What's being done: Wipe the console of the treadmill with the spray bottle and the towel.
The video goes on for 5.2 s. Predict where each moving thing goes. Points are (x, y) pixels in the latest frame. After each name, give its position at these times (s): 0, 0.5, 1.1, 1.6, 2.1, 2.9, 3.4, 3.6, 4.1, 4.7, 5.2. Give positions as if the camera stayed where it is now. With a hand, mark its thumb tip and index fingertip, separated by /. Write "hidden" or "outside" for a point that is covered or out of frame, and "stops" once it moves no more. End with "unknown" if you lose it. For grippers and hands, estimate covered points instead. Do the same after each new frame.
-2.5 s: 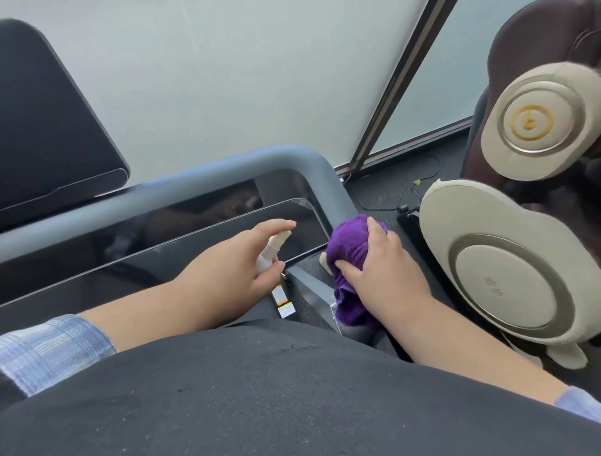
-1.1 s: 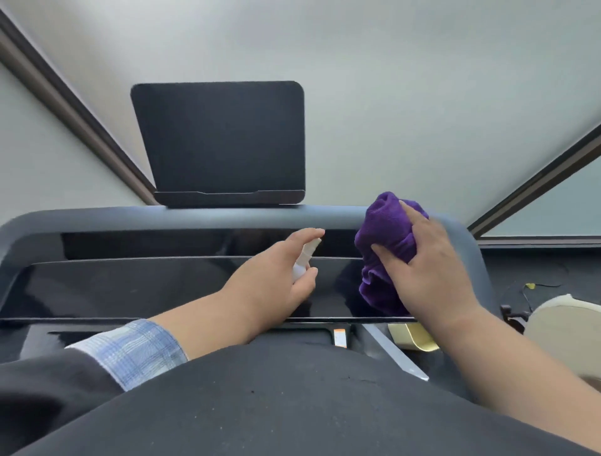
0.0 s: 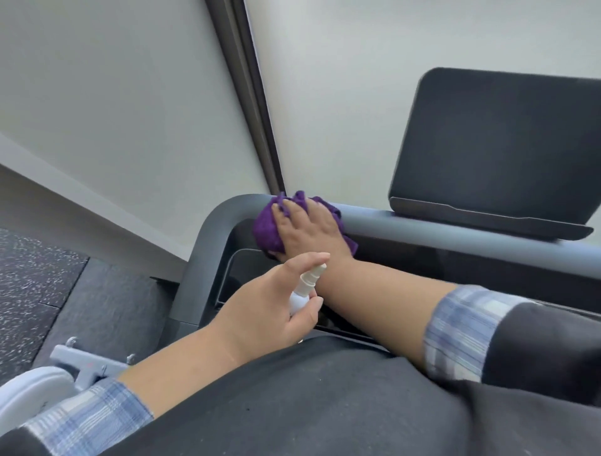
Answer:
small white spray bottle: (300, 297) (362, 275) (513, 315) outside (447, 303) (347, 238) hidden hidden hidden (421, 326) (291, 318)
purple towel: (293, 224) (384, 240) (509, 263) outside (484, 257) (363, 302) (468, 332) (533, 347) outside (483, 260) (289, 222)
left hand: (318, 300)/(329, 254) (382, 284)/(402, 239) (524, 326)/(582, 291) outside (458, 307)/(489, 261) (358, 236)/(370, 203) (445, 242)/(458, 221) (543, 265)/(572, 233) (597, 276)/outside (431, 320)/(438, 281) (311, 320)/(315, 274)

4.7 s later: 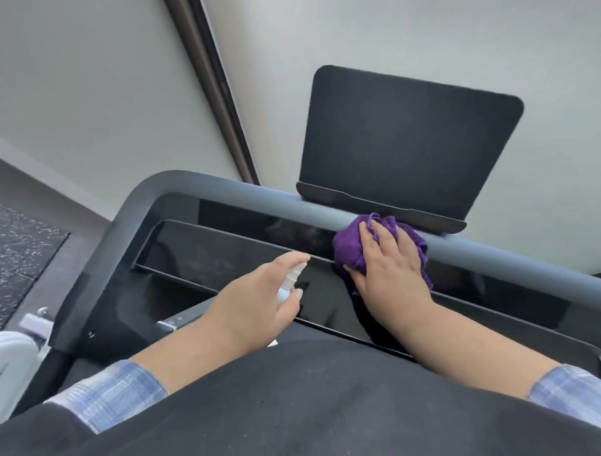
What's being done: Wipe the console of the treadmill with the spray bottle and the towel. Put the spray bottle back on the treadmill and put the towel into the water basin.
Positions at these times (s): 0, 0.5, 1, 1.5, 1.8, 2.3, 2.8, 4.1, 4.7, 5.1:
small white spray bottle: (285, 291) (167, 273) (226, 257) (188, 250) (218, 252) (296, 287) (467, 390) hidden hidden hidden
purple towel: (371, 246) (206, 198) (359, 247) (236, 205) (275, 210) (450, 274) (587, 408) hidden hidden hidden
left hand: (298, 288)/(303, 253) (187, 277)/(196, 237) (239, 264)/(260, 233) (205, 257)/(220, 222) (234, 263)/(256, 228) (307, 305)/(344, 271) (545, 377)/(532, 359) unknown
right hand: (345, 265)/(364, 226) (178, 219)/(185, 178) (342, 252)/(370, 221) (217, 225)/(227, 181) (261, 226)/(276, 191) (442, 262)/(477, 243) outside unknown

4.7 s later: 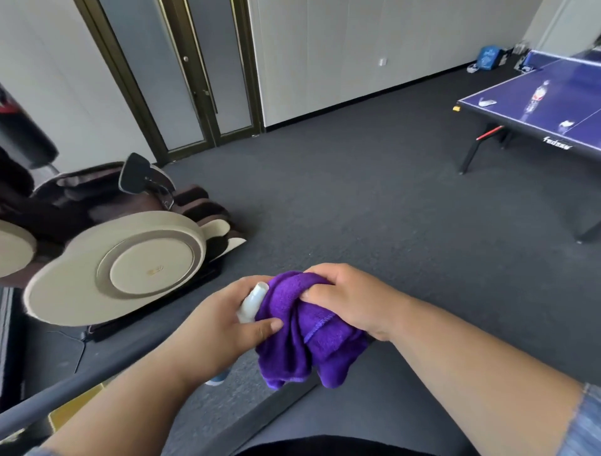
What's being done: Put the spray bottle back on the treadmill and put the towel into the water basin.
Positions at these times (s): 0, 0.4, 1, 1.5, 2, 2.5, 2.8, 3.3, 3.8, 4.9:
small white spray bottle: (248, 310) (246, 253) (258, 198) (208, 195) (156, 212) (120, 221) (90, 246) outside outside outside
purple towel: (305, 329) (297, 230) (292, 173) (230, 172) (165, 187) (115, 206) (76, 233) outside outside outside
left hand: (283, 324)/(282, 287) (276, 213)/(266, 217) (278, 163)/(274, 167) (217, 168)/(214, 169) (153, 186)/(147, 185) (102, 205)/(94, 208) (63, 236)/(54, 238) outside outside outside
right hand: (301, 290)/(292, 294) (313, 218)/(306, 219) (297, 165)/(289, 157) (232, 162)/(223, 155) (163, 182)/(153, 177) (100, 199)/(94, 205) (66, 229)/(48, 231) outside outside outside

